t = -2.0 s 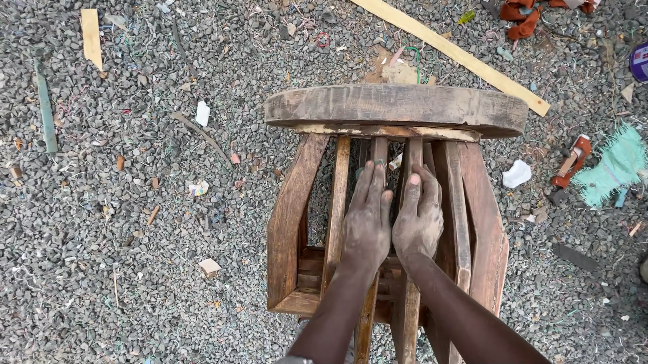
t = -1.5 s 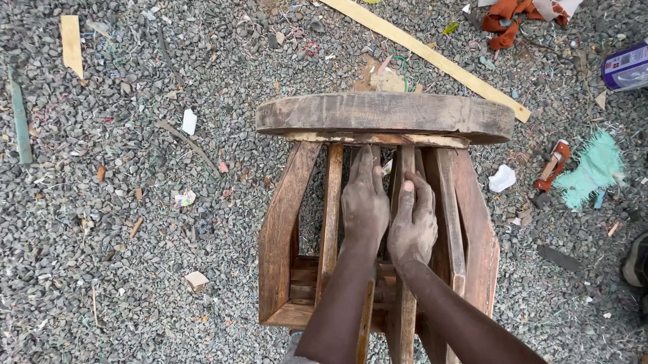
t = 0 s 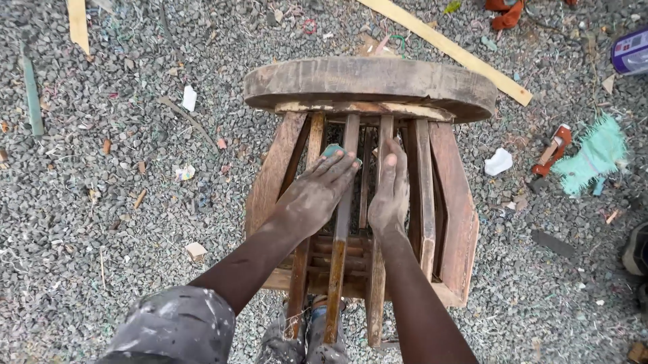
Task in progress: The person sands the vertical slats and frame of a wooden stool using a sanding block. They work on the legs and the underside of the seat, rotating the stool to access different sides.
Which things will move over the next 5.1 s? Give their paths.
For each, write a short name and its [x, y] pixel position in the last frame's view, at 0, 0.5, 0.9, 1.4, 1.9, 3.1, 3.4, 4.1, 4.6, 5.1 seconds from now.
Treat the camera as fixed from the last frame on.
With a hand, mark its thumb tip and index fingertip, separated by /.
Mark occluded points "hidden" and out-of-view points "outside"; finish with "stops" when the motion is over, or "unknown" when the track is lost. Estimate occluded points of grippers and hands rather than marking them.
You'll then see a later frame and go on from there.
green sandpaper piece: [337, 155] [346, 210] [331, 229] [335, 203] [338, 202] [333, 179] [316, 219] [323, 345] [345, 298] [352, 264]
left hand: [337, 206]/[352, 182] [331, 248]/[351, 232] [336, 274]/[352, 254] [345, 250]/[356, 219] [343, 243]/[352, 201] [338, 192]/[339, 169] [314, 245]/[316, 218] [317, 321]/[315, 307] [325, 281]/[322, 272] [334, 250]/[327, 242]
right hand: [387, 158]/[382, 139] [371, 166]/[373, 145] [372, 167]/[374, 145] [375, 164]/[375, 144] [378, 161]/[370, 150] [368, 159]/[365, 149] [317, 209]/[304, 201] [335, 333]/[329, 308] [369, 256]/[386, 230] [374, 252]/[387, 224]

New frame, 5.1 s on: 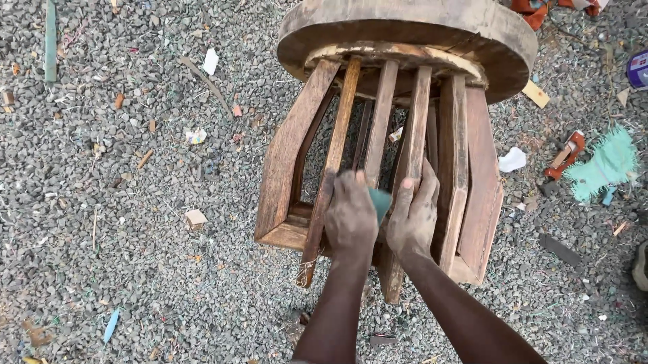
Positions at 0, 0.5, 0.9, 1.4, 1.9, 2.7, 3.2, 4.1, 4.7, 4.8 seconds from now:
green sandpaper piece: [377, 204] [356, 266] [365, 254] [363, 240] [357, 260] [364, 242] [363, 252] [366, 261] [370, 263] [369, 250]
left hand: [361, 187]/[352, 181] [344, 249]/[340, 241] [354, 229]/[348, 229] [355, 218]/[349, 220] [349, 231]/[338, 230] [357, 215]/[340, 216] [359, 221]/[342, 220] [358, 228]/[337, 220] [355, 229]/[336, 220] [357, 222]/[338, 215]
right hand: [409, 180]/[422, 158] [408, 174]/[426, 154] [404, 177]/[423, 159] [398, 183]/[416, 166] [378, 187]/[385, 158] [382, 188]/[377, 167] stops

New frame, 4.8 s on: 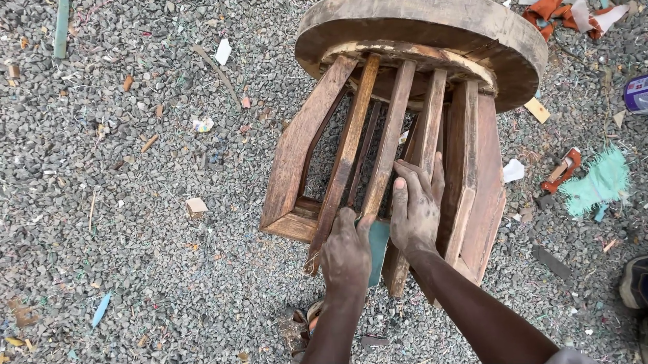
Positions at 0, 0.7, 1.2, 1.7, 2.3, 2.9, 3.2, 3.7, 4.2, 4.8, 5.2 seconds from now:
green sandpaper piece: [377, 248] [380, 234] [370, 274] [374, 259] [391, 194] [386, 219] [380, 244] [394, 193] [391, 192] [364, 295] [360, 290]
left hand: [367, 219]/[347, 213] [371, 208]/[358, 211] [362, 233]/[347, 227] [373, 227]/[356, 224] [381, 173]/[366, 174] [384, 190]/[362, 187] [379, 209]/[356, 206] [379, 176]/[369, 174] [377, 184]/[368, 175] [352, 273]/[345, 272] [350, 267]/[343, 261]
right hand: [400, 181]/[391, 167] [400, 181]/[391, 169] [400, 182]/[392, 168] [408, 183]/[392, 168] [412, 183]/[408, 152] [408, 184]/[406, 156] [411, 184]/[406, 157] [408, 185]/[403, 157] [408, 183]/[405, 156] [380, 187]/[393, 161] [380, 186]/[393, 163]

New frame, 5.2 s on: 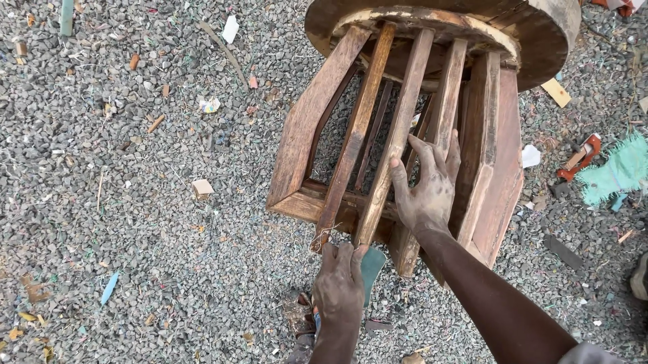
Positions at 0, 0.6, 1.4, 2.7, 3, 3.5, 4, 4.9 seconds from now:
green sandpaper piece: [370, 270] [370, 277] [372, 270] [393, 212] [371, 250] [342, 326] [364, 254] [391, 155]
left hand: [361, 246]/[354, 240] [357, 249]/[349, 242] [359, 245]/[350, 235] [383, 190]/[369, 189] [365, 225]/[360, 226] [334, 302]/[331, 300] [359, 253]/[359, 239] [397, 188]/[373, 149]
right hand: [397, 159]/[411, 137] [397, 161]/[411, 138] [398, 158]/[412, 135] [419, 156]/[410, 139] [421, 159]/[410, 141] [405, 159]/[410, 142] [412, 158]/[413, 141] [434, 157]/[416, 142]

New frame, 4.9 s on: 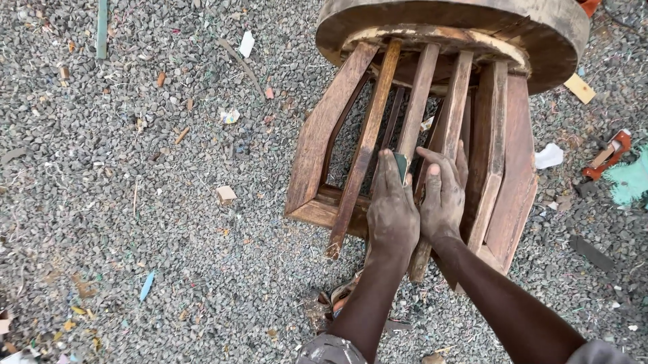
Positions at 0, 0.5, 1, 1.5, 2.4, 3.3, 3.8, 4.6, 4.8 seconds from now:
green sandpaper piece: [399, 167] [394, 188] [406, 178] [420, 167] [411, 169] [431, 87] [431, 71] [419, 82] [427, 65]
left hand: [406, 198]/[382, 162] [400, 209]/[380, 178] [376, 241]/[368, 207] [413, 156]/[410, 140] [415, 136]/[398, 144] [420, 83]/[426, 63] [416, 118]/[434, 47] [402, 105]/[416, 62] [393, 111]/[422, 69]
right hand: [437, 171]/[421, 155] [430, 171]/[418, 152] [426, 168]/[430, 146] [448, 108]/[471, 104] [473, 96]/[472, 102] [465, 93]/[469, 104] [459, 100]/[470, 108] [452, 97]/[470, 105] [454, 95]/[470, 101]

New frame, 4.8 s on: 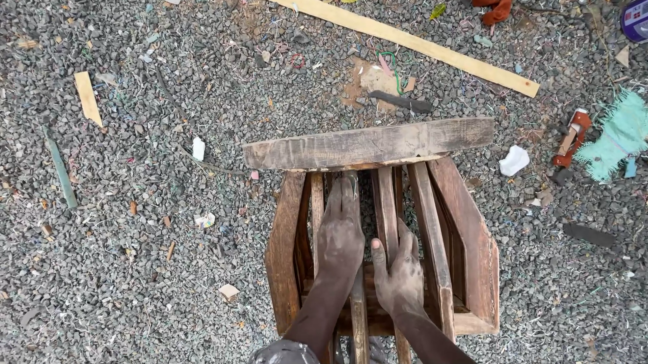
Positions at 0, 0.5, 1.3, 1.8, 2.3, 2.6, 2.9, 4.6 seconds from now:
green sandpaper piece: [351, 183] [366, 275] [362, 345] [375, 296] [364, 213] hidden hidden [360, 218]
left hand: [336, 235]/[348, 191] [367, 287]/[373, 250] [374, 334]/[356, 318] [332, 234]/[300, 223] [339, 231]/[301, 225] [337, 240]/[303, 227] [340, 232]/[302, 227] [335, 238]/[301, 227]
right hand: [377, 243]/[398, 220] [393, 242]/[398, 222] [393, 321]/[360, 286] [379, 323]/[389, 292] [365, 229]/[363, 202] [350, 196]/[362, 206] [356, 205]/[364, 189] [356, 223]/[361, 201]

